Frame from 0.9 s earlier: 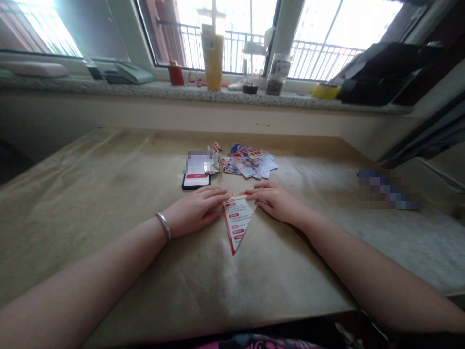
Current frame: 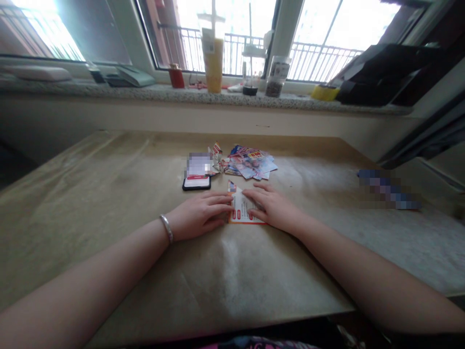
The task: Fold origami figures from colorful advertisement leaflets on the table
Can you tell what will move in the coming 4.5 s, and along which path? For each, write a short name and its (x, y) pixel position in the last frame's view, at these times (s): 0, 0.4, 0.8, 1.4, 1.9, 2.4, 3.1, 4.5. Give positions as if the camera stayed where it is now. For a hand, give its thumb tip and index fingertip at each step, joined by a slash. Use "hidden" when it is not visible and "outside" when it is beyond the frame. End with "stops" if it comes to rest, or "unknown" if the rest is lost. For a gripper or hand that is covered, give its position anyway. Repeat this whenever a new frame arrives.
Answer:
colorful square advertisement leaflet: (242, 208) (238, 209) (236, 208) (236, 207) (236, 205) (242, 202) (244, 198) (238, 204)
left hand: (224, 221)/(236, 211) (224, 219)/(233, 209) (224, 219)/(233, 208) (234, 219)/(235, 205) (231, 214)/(236, 200) (229, 217)/(230, 193) (229, 220)/(237, 211) (213, 210)/(228, 209)
right hand: (249, 212)/(242, 194) (248, 232)/(238, 209) (246, 228)/(236, 208) (242, 215)/(234, 202) (244, 220)/(241, 210) (254, 199)/(250, 191) (260, 200)/(249, 195) (263, 218)/(240, 211)

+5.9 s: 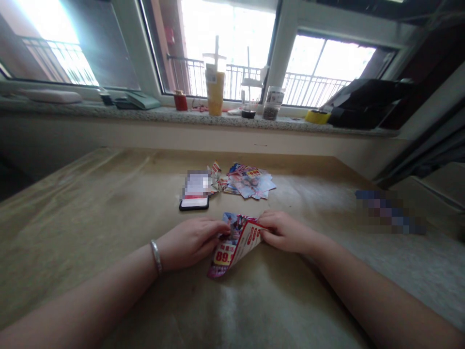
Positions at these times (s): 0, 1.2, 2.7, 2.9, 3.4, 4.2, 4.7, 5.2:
right hand: (263, 233)/(261, 242) (251, 235)/(244, 235) (243, 240)/(230, 230) stops

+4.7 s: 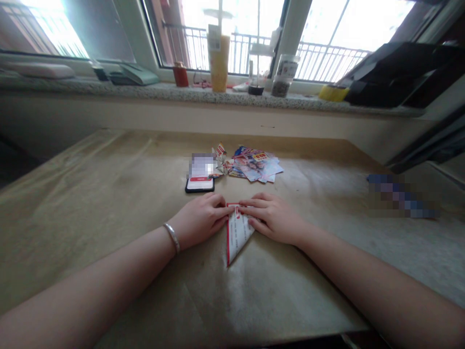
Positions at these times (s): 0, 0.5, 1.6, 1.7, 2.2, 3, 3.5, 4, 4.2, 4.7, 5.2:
left hand: (231, 216)/(236, 213) (234, 217)/(237, 212) (238, 223)/(241, 217) (237, 223)/(243, 219) (235, 225)/(248, 221) (239, 231)/(254, 226) stops
right hand: (248, 221)/(236, 211) (248, 221)/(238, 212) (252, 224)/(250, 224) (252, 223)/(249, 224) (253, 228)/(253, 222) (255, 228)/(257, 221) (256, 226)/(258, 221) (265, 215)/(264, 213) (265, 214)/(265, 213) (271, 206)/(271, 207) (274, 204)/(274, 204)

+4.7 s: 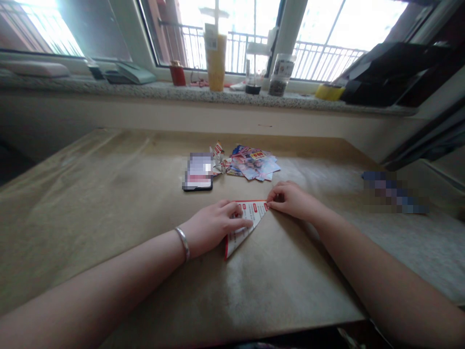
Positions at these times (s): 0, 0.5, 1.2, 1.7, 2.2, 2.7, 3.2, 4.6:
colorful square advertisement leaflet: (243, 220) (243, 220) (244, 219) (243, 221) (243, 214) (243, 211) (242, 203) (240, 200)
left hand: (237, 227)/(254, 225) (238, 227)/(254, 225) (237, 227)/(253, 225) (234, 223)/(246, 222) (241, 242)/(249, 228) (232, 236)/(248, 229) (228, 215)/(241, 212) (235, 222)/(247, 216)
right hand: (268, 204)/(269, 205) (271, 202)/(271, 202) (278, 196)/(275, 195) (260, 225)/(253, 220) (258, 220)/(248, 209) (258, 217)/(252, 205) (260, 217)/(249, 208) (253, 211)/(241, 196)

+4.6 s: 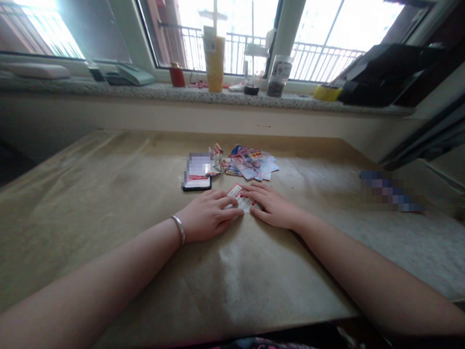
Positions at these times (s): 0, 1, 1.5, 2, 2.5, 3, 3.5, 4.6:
left hand: (234, 221)/(245, 215) (230, 220)/(241, 210) (222, 212)/(234, 211) (213, 211)/(222, 214) (204, 209)/(214, 216) (197, 209)/(207, 218) (192, 210)/(203, 219) (216, 213)/(231, 212)
right hand: (251, 210)/(240, 195) (253, 208)/(244, 210) stops

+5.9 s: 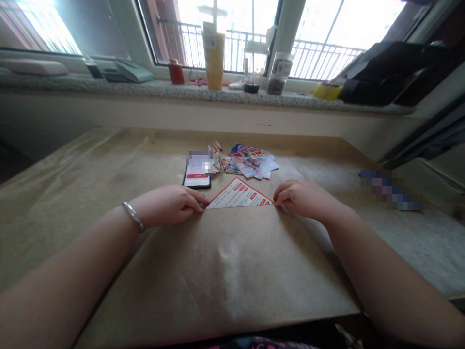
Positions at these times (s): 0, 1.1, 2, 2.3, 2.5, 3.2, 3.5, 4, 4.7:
left hand: (192, 209)/(207, 218) (215, 207)/(223, 193) (212, 193)/(218, 190) (213, 200)/(225, 200) (217, 207)/(227, 205) (220, 217)/(228, 214) (221, 222)/(230, 217) (218, 220)/(229, 217) (232, 218)/(227, 219)
right hand: (285, 200)/(275, 209) (261, 203)/(257, 195) (264, 199)/(262, 201) (262, 202)/(260, 204) (261, 206)/(259, 209) (261, 211)/(259, 215) (260, 212)/(257, 218) (254, 217)/(249, 220) (247, 213)/(242, 216)

